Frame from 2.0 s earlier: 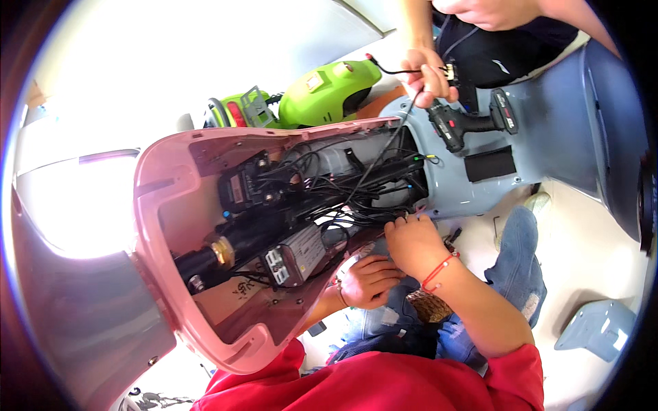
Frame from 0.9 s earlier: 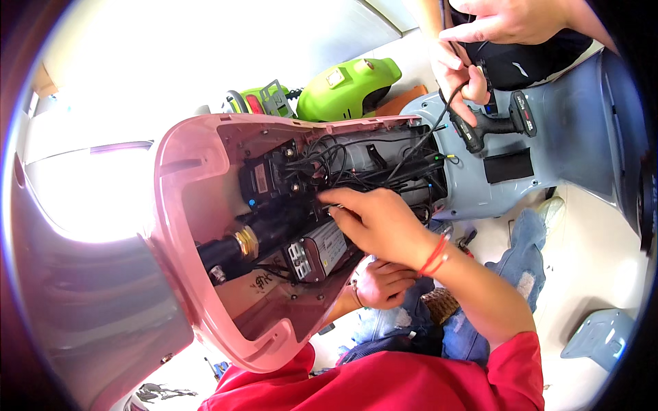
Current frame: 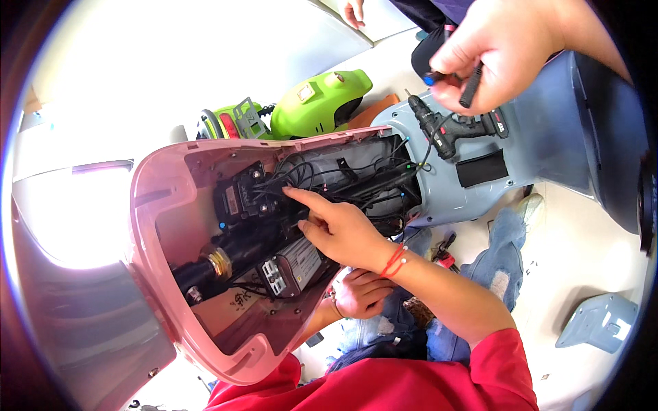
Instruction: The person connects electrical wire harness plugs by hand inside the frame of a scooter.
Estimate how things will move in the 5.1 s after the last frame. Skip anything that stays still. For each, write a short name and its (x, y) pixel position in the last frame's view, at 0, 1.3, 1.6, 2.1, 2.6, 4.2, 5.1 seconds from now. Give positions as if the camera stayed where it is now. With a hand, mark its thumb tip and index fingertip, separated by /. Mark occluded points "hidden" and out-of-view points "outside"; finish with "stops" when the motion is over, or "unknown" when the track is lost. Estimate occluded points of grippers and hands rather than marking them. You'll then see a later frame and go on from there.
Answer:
right hand: (304, 229)/(291, 190) (366, 210)/(370, 207) (370, 211)/(374, 208) (366, 216)/(368, 211) (364, 217)/(368, 211) (364, 222)/(367, 215) unknown

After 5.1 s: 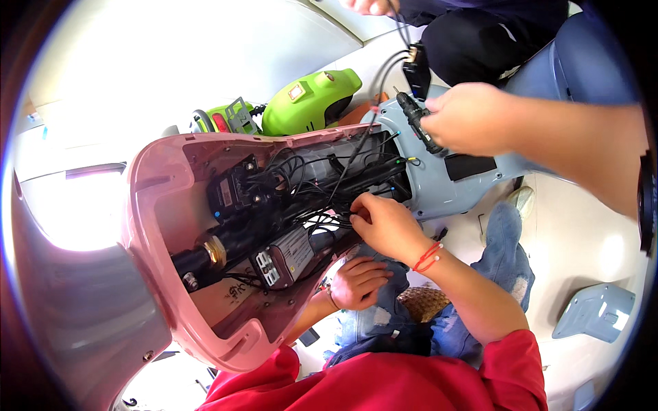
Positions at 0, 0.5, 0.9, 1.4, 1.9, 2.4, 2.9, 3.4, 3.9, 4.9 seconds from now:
black wire bundle with coloured plugs: (327, 195) (327, 195) (327, 195) (327, 195) (327, 195) (327, 195) (325, 182) (371, 174) (370, 164) (382, 148)
left hand: (373, 287)/(384, 280) (373, 287)/(381, 281) (372, 289)/(379, 284) (373, 290)/(380, 282) (358, 269)/(348, 249) (324, 238)/(310, 210) (307, 186)/(321, 181) (318, 167)/(329, 163) (307, 164)/(305, 158) (315, 168)/(335, 151)

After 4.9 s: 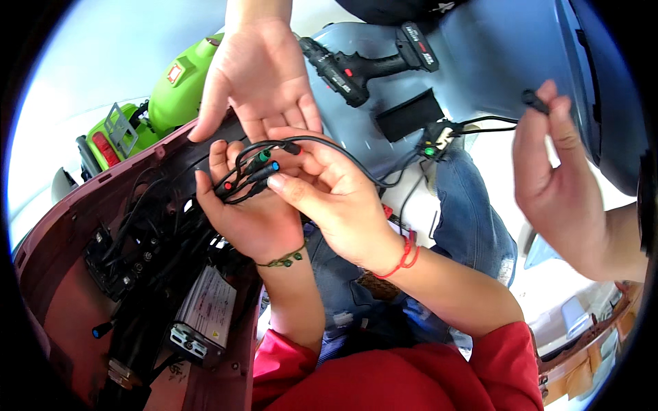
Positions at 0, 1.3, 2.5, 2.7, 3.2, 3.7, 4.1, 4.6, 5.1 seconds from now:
black wire bundle with coloured plugs: (247, 173) (227, 145) (234, 152) (229, 152) (236, 156) (216, 146) (165, 177) stops
black adapter cable with small module and plugs: (440, 139) (449, 195) (463, 143) (458, 131) (439, 132) (442, 146) (469, 143) (540, 40) (535, 215)
left hand: (195, 181)/(215, 147) (202, 154)/(207, 142) (204, 162)/(219, 156) (200, 160)/(215, 156) (205, 158)/(221, 151) (206, 149)/(218, 135) (221, 163)/(223, 129) (607, 100)/(589, 43) (527, 223)/(553, 170)
right hand: (272, 180)/(267, 137) (427, 200)/(430, 181) (459, 201)/(431, 176) (454, 200)/(427, 186) (423, 187)/(420, 175) (314, 201)/(302, 174) (333, 170)/(340, 166) (481, 123)/(499, 105) (522, 183)/(509, 179)

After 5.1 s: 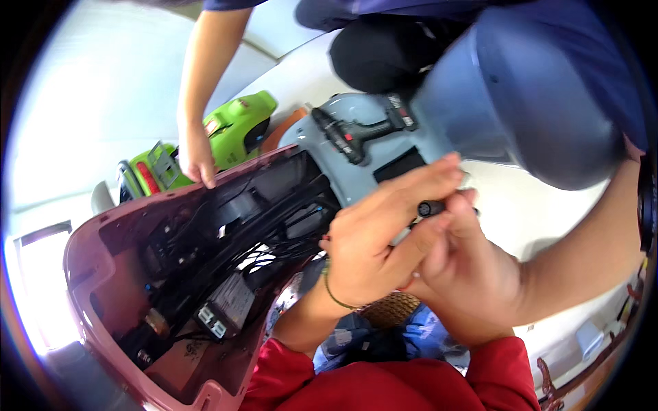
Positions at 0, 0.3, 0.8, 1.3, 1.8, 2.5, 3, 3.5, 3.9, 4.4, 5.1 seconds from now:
black adapter cable with small module and plugs: (432, 209) (371, 219) (389, 239) (396, 222) (405, 215) (408, 239) (400, 229) (402, 227) (375, 246) (386, 227) (408, 218)
left hand: (437, 217)/(446, 182) (367, 223)/(389, 201) (336, 229)/(350, 225) (343, 259)/(352, 229) (316, 253)/(329, 236) (318, 274)/(324, 261) (307, 271)/(316, 256) (318, 267)/(325, 252) (328, 264)/(334, 251) (323, 283)/(323, 268) (294, 244)/(293, 227)
right hand: (454, 200)/(435, 197) (431, 219)/(401, 214) (368, 312)/(367, 307) (358, 270)/(361, 255) (441, 198)/(424, 212) (359, 267)/(361, 269) (357, 274)/(368, 277) (358, 272)/(365, 273) (366, 263)/(365, 243) (360, 281)/(378, 276) (361, 252)/(374, 247)

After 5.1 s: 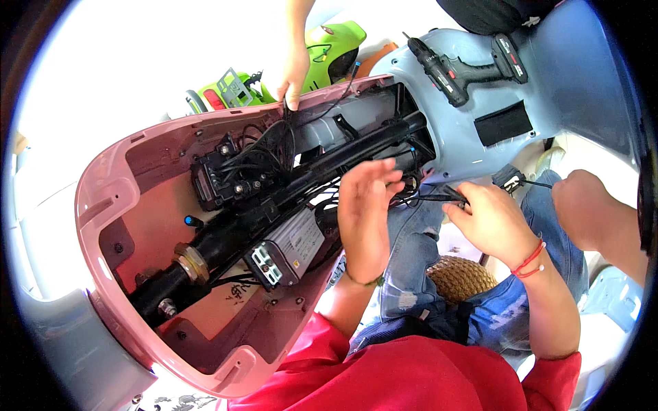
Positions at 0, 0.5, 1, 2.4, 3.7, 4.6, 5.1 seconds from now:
black wire bundle with coloured plugs: (287, 132) (287, 132) (290, 123) (378, 116) (382, 131) (344, 126) (345, 122)
black adapter cable with small module and plugs: (507, 180) (508, 171) (507, 149) (499, 137) (484, 141) (466, 116) (470, 124)
left hand: (377, 185)/(378, 165) (302, 136)/(307, 125) (275, 132)/(297, 115) (308, 118)/(331, 144) (308, 123)/(333, 152) (348, 128)/(368, 128) (350, 126)/(372, 123)
right hand: (450, 208)/(464, 205) (436, 168)/(448, 164) (437, 152)/(449, 157) (430, 151)/(444, 155) (398, 167)/(405, 148) (391, 152)/(390, 127) (396, 146)/(404, 122)

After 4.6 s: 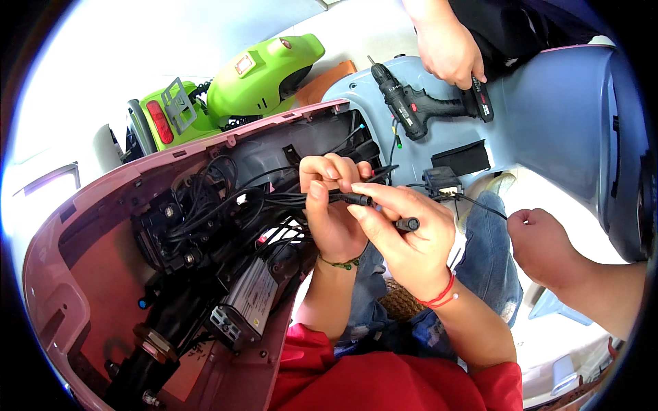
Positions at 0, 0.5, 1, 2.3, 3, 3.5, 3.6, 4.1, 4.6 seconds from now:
black wire bundle with coloured plugs: (314, 196) (317, 193) hidden (330, 189) (320, 192) (316, 194) stops
black adapter cable with small module and plugs: (442, 182) (446, 192) (440, 190) (420, 200) (417, 195) (413, 189) (413, 189) (386, 209) (390, 200)
right hand: (357, 212)/(360, 188) (363, 208)/(374, 183) (355, 228)/(360, 217) (357, 227)/(359, 216) (366, 216)/(362, 202) (367, 220)/(359, 204) (367, 221)/(359, 205) (376, 225)/(377, 207) (397, 209)/(398, 196)

